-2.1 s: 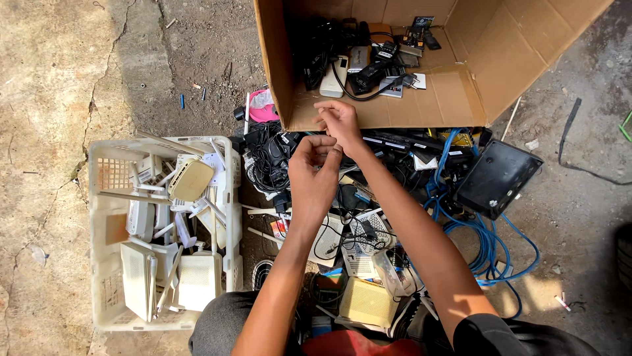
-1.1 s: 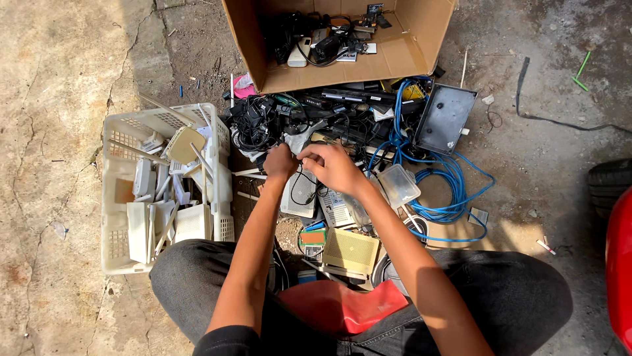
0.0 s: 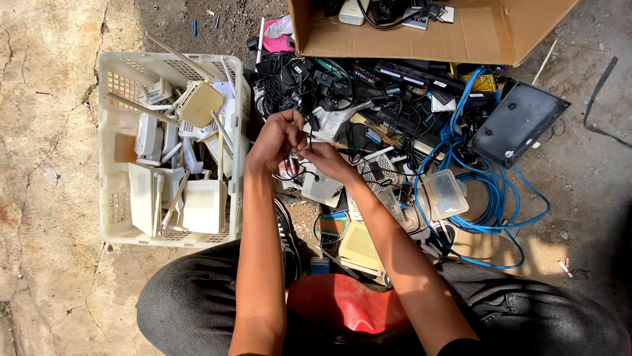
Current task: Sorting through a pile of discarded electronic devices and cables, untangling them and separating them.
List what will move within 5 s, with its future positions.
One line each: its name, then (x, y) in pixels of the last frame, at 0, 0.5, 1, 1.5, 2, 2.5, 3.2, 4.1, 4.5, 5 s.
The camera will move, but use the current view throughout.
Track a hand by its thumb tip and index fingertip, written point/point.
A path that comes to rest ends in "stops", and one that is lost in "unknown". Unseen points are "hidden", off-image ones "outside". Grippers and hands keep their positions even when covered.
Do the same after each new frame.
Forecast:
black power adapter with bundled cable: hidden (289, 162) (285, 145) (315, 139) (415, 145) (488, 225) (479, 260) (472, 296) (474, 317) (473, 294)
left hand: (298, 142)/(305, 129) (285, 152)/(275, 138) (289, 156)/(283, 150) (322, 134)/(314, 140) (408, 147)/(418, 133) (446, 224)/(447, 186) (452, 274)/(443, 235) (477, 304)/(496, 281) (472, 315)/(486, 295) (473, 315)/(469, 288)
right hand: (302, 149)/(298, 156) (405, 123)/(382, 130) (444, 119)/(467, 110) (377, 136)/(371, 121) (415, 165)/(411, 152) (510, 257)/(508, 202) (487, 298)/(507, 239) (481, 327)/(504, 253) (467, 341)/(513, 293) (511, 323)/(514, 278)

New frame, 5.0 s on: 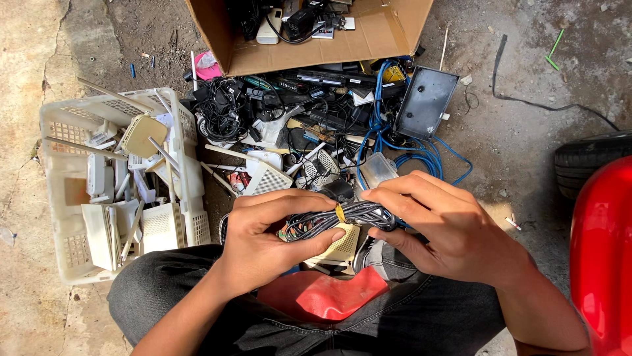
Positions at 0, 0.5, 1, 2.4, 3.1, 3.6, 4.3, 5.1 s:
black power adapter with bundled cable: (339, 215) (339, 205) (327, 180) (362, 192) (340, 215) (331, 201) (344, 215) (353, 222)
left hand: (341, 231)/(331, 209) (327, 219)/(323, 190) (307, 184)/(292, 187) (330, 205)/(323, 170) (347, 223)/(359, 203) (331, 208)/(320, 224) (341, 209)/(340, 223) (348, 214)/(345, 238)
right hand: (373, 232)/(366, 195) (379, 202)/(365, 187) (367, 194)/(364, 138) (415, 189)/(385, 169) (356, 217)/(365, 184) (353, 208)/(339, 196) (354, 202)/(357, 202) (363, 207)/(360, 215)

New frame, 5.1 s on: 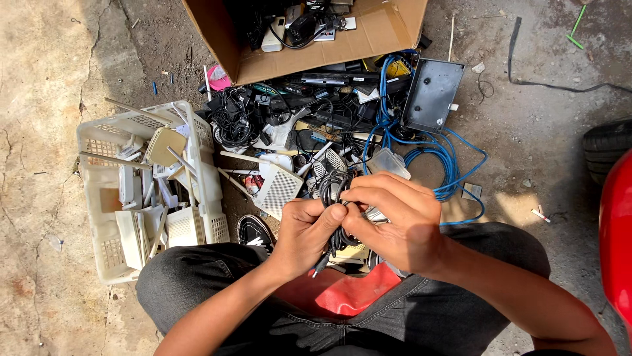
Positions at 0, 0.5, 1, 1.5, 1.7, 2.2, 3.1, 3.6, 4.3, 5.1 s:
black power adapter with bundled cable: (337, 210) (310, 197) (296, 168) (311, 140) (301, 119) (283, 64) (248, 33) stops
left hand: (344, 205)/(343, 230) (305, 189)/(320, 211) (258, 165)/(283, 169) (320, 166)/(309, 130) (312, 157)/(289, 121) (288, 118)/(276, 94) (251, 68)/(251, 67) (255, 96)/(255, 98) (281, 174)/(278, 167) (296, 204)/(261, 177)
right hand: (350, 196)/(345, 203) (341, 184)/(326, 152) (345, 184)/(344, 138) (317, 150)/(322, 118) (304, 125)/(305, 110) (281, 64)/(286, 69) (250, 55)/(249, 56) (258, 86)/(255, 84) (326, 207)/(317, 204) (319, 221)/(314, 214)

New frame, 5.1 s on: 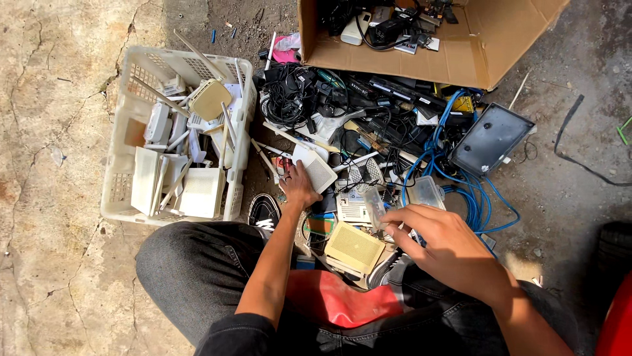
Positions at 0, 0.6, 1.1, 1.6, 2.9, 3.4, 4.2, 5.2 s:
white Huawei router with two antennas: (315, 170) (388, 178) (412, 238) (339, 166) (379, 171) (408, 225) (410, 252) (412, 273)
left hand: (323, 198)/(297, 160) (365, 206)/(389, 145) (402, 297)/(420, 187) (287, 142)/(360, 130) (348, 171)/(361, 159) (336, 174)/(361, 158) (356, 195)/(372, 159) (355, 208)/(373, 168)
right hand: (390, 232)/(382, 221) (477, 220)/(485, 186) (503, 246)/(474, 220) (423, 274)/(420, 220) (431, 209)/(451, 159) (478, 201)/(469, 161) (483, 212)/(457, 190) (507, 223)/(474, 218)

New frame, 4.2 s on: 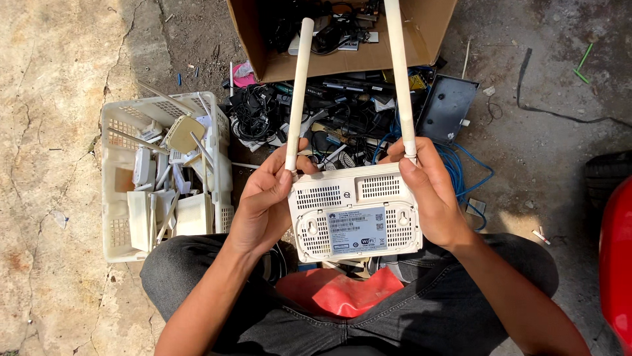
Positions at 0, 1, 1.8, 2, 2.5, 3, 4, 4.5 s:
white Huawei router with two antennas: (354, 214) (355, 230) (353, 230) (353, 230) (340, 217) (357, 176) stops
left hand: (291, 174)/(306, 143) (290, 184)/(303, 149) (286, 188)/(299, 152) (289, 187)/(302, 152) (266, 187)/(274, 144) (295, 175)/(290, 130) (300, 182)/(291, 137) (301, 182)/(292, 139)
right hand: (407, 164)/(388, 153) (428, 167)/(403, 171) (429, 165)/(402, 150) (429, 163)/(405, 152) (403, 182)/(382, 141) (415, 160)/(415, 119) (418, 158)/(420, 113) (415, 159)/(419, 114)

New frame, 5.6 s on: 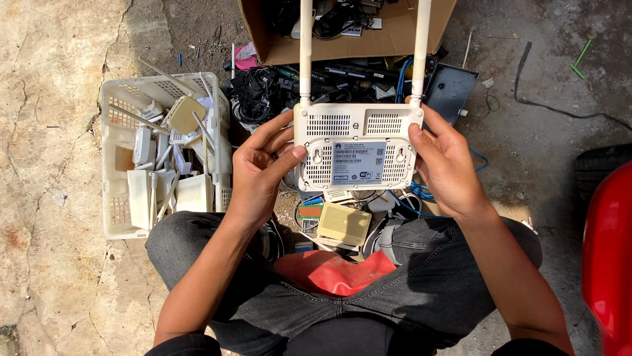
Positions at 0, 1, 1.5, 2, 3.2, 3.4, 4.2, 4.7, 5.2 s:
white Huawei router with two antennas: (357, 147) (350, 149) (352, 144) (345, 150) (332, 140) (335, 139) (324, 131) (340, 131) (328, 141)
left hand: (304, 149)/(294, 112) (325, 168)/(289, 108) (335, 180)/(284, 101) (334, 189)/(295, 104) (325, 165)/(301, 100) (324, 167)/(304, 101) (356, 184)/(324, 91) (300, 118)/(291, 82) (265, 101)/(286, 87)
right hand: (412, 129)/(409, 103) (383, 156)/(404, 106) (389, 148)/(409, 100) (369, 158)/(389, 104) (367, 138)/(366, 96) (369, 135)/(366, 95) (357, 119)/(341, 117) (378, 117)/(382, 99) (366, 129)/(363, 112)

